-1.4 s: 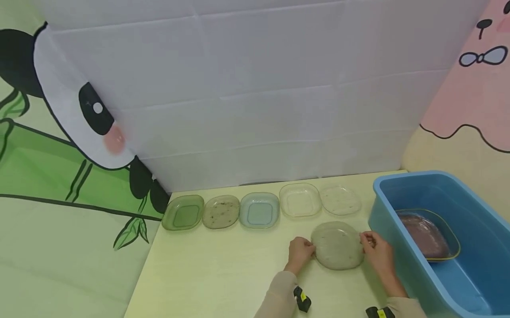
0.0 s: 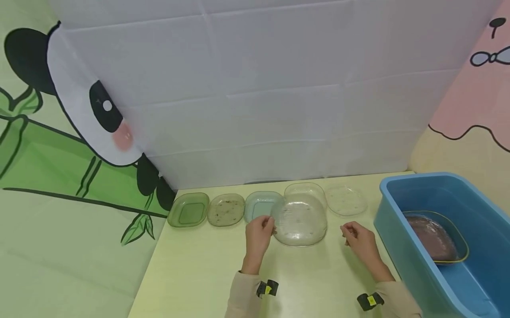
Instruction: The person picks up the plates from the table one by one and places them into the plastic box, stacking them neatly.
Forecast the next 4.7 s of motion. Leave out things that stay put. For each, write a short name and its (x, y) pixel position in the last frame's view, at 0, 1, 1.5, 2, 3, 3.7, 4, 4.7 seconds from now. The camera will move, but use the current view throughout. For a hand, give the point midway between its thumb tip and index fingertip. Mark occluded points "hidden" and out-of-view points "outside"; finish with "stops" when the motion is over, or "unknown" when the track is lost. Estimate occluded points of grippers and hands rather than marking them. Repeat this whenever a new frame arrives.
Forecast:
speckled gray transparent plate: (299, 220) (303, 226) (309, 208) (318, 181) (371, 174) (394, 186) (398, 187) (427, 197)
left hand: (267, 221) (271, 225) (268, 227) (270, 230) (268, 234) (265, 236) (264, 236) (262, 239)
right hand: (333, 226) (319, 229) (326, 211) (338, 186) (395, 180) (416, 188) (421, 189) (449, 198)

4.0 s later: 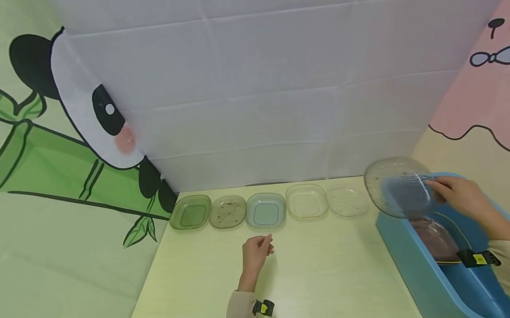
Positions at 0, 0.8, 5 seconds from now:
speckled gray transparent plate: (399, 187) (428, 196) hidden
left hand: (265, 237) (263, 240) (261, 247)
right hand: (422, 189) (451, 198) unknown

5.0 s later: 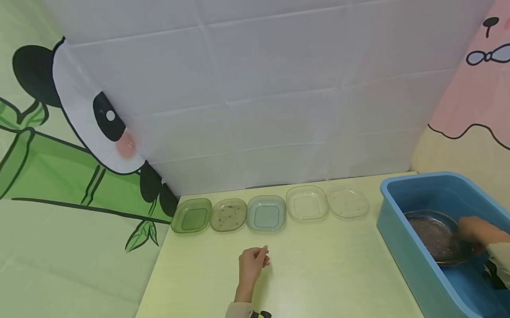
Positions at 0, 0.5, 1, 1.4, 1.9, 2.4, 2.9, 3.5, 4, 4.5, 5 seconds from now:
left hand: (261, 249) (259, 249) (260, 249) (264, 249) (259, 251) (257, 250) (250, 256) (228, 268) (207, 248) (189, 243) (177, 237)

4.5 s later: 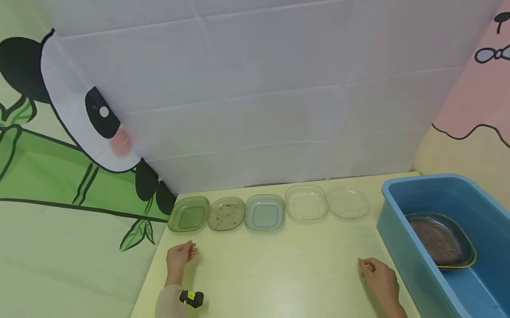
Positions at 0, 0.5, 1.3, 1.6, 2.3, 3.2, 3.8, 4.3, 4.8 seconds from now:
green gold-rimmed plate: (189, 214) (189, 214) (189, 214) (188, 215) (188, 210) (203, 223) (238, 234) (264, 241) (275, 236)
left hand: (186, 243) (174, 237) (184, 232) (182, 232) (178, 232) (182, 244) (213, 250) (235, 253) (245, 249)
right hand: (352, 261) (357, 266) (362, 271) (365, 272) (356, 269) (357, 270) stops

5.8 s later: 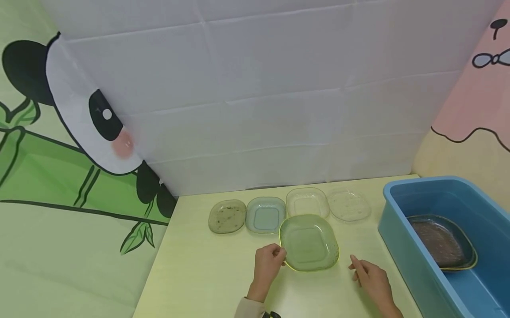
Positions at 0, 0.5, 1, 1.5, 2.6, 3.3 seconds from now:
green gold-rimmed plate: (309, 243) (315, 250) (316, 251) (321, 233) (345, 175) (408, 161)
left hand: (277, 252) (282, 257) (284, 257) (278, 257) (266, 259) (265, 262)
right hand: (341, 261) (336, 263) (334, 266) (339, 249) (369, 195) (437, 193)

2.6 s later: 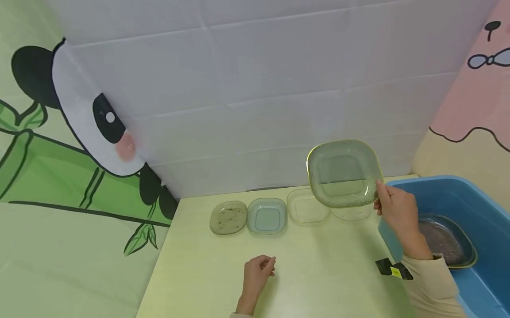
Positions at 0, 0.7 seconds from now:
green gold-rimmed plate: (344, 174) (406, 160)
right hand: (368, 193) (434, 190)

